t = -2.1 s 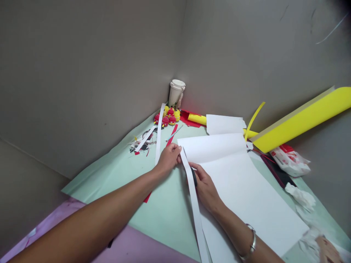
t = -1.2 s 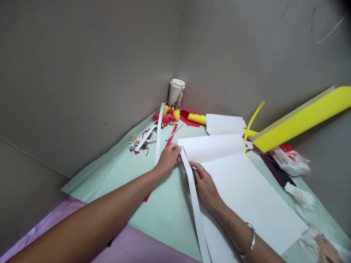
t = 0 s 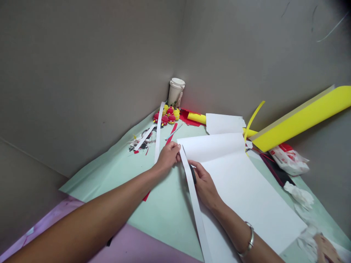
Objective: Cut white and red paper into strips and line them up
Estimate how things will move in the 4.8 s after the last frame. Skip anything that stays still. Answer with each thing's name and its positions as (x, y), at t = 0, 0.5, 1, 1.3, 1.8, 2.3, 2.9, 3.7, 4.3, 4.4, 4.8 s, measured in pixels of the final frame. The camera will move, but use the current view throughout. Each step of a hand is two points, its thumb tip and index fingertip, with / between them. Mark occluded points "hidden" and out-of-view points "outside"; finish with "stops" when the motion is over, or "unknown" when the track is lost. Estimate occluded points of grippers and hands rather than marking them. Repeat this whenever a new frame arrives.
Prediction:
black-handled scissors: (192, 173) (192, 173) (193, 172) (192, 172) (191, 170) (191, 169) (191, 168) stops
right hand: (189, 168)/(185, 162) (189, 167)/(185, 162) (189, 167)/(185, 161) (189, 167)/(184, 160) (188, 164)/(184, 159) (188, 165)/(184, 159) (187, 163)/(184, 158) stops

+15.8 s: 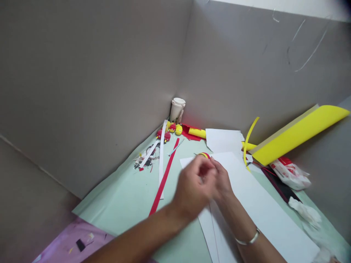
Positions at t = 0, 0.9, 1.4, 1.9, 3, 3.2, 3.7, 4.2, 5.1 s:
red and yellow crocheted toy: (205, 156) (193, 168) (193, 169) (194, 170) (192, 170) (193, 171) stops
left hand: (212, 176)/(216, 177) (188, 174)/(190, 168) (188, 175)/(190, 169) (188, 176)/(189, 170) (187, 176)/(188, 171) (188, 177)/(188, 172) (189, 177)/(189, 170) (191, 178)/(192, 172) (189, 179)/(191, 173)
right hand: (210, 158)/(205, 158) (200, 166)/(197, 166) (200, 166)/(197, 166) (199, 167)/(196, 167) (198, 167)/(193, 165) (198, 166)/(194, 165) (201, 166)/(196, 166) (201, 165)/(196, 170) (200, 165)/(196, 171)

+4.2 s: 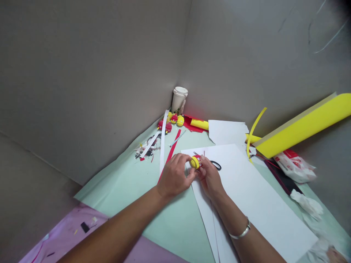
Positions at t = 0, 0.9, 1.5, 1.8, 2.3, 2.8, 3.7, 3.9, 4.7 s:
red and yellow crocheted toy: (196, 161) (195, 162) (195, 162) (196, 161) (195, 158) (196, 141) (178, 123) (180, 124) (177, 126)
left hand: (191, 168)/(193, 162) (190, 169)/(192, 163) (189, 169)/(191, 163) (190, 168)/(191, 162) (189, 166)/(189, 158) (184, 167)/(188, 162) (183, 170)/(188, 168) stops
right hand: (202, 155)/(197, 160) (201, 156)/(197, 161) (202, 155)/(198, 160) (203, 155)/(198, 159) (200, 157)/(199, 154) (196, 139)/(198, 138) (175, 125)/(177, 120) (177, 124)/(179, 120) (177, 127)/(176, 121)

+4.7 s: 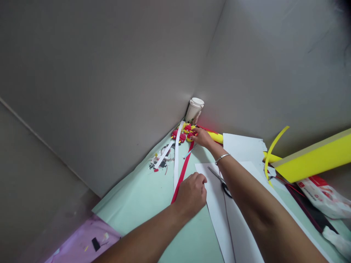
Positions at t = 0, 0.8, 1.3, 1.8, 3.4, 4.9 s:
right hand: (191, 137)/(190, 131) (197, 130)/(199, 127) (193, 129)/(195, 127) (193, 129)/(196, 127) (194, 130)/(197, 128) (186, 129)/(188, 128)

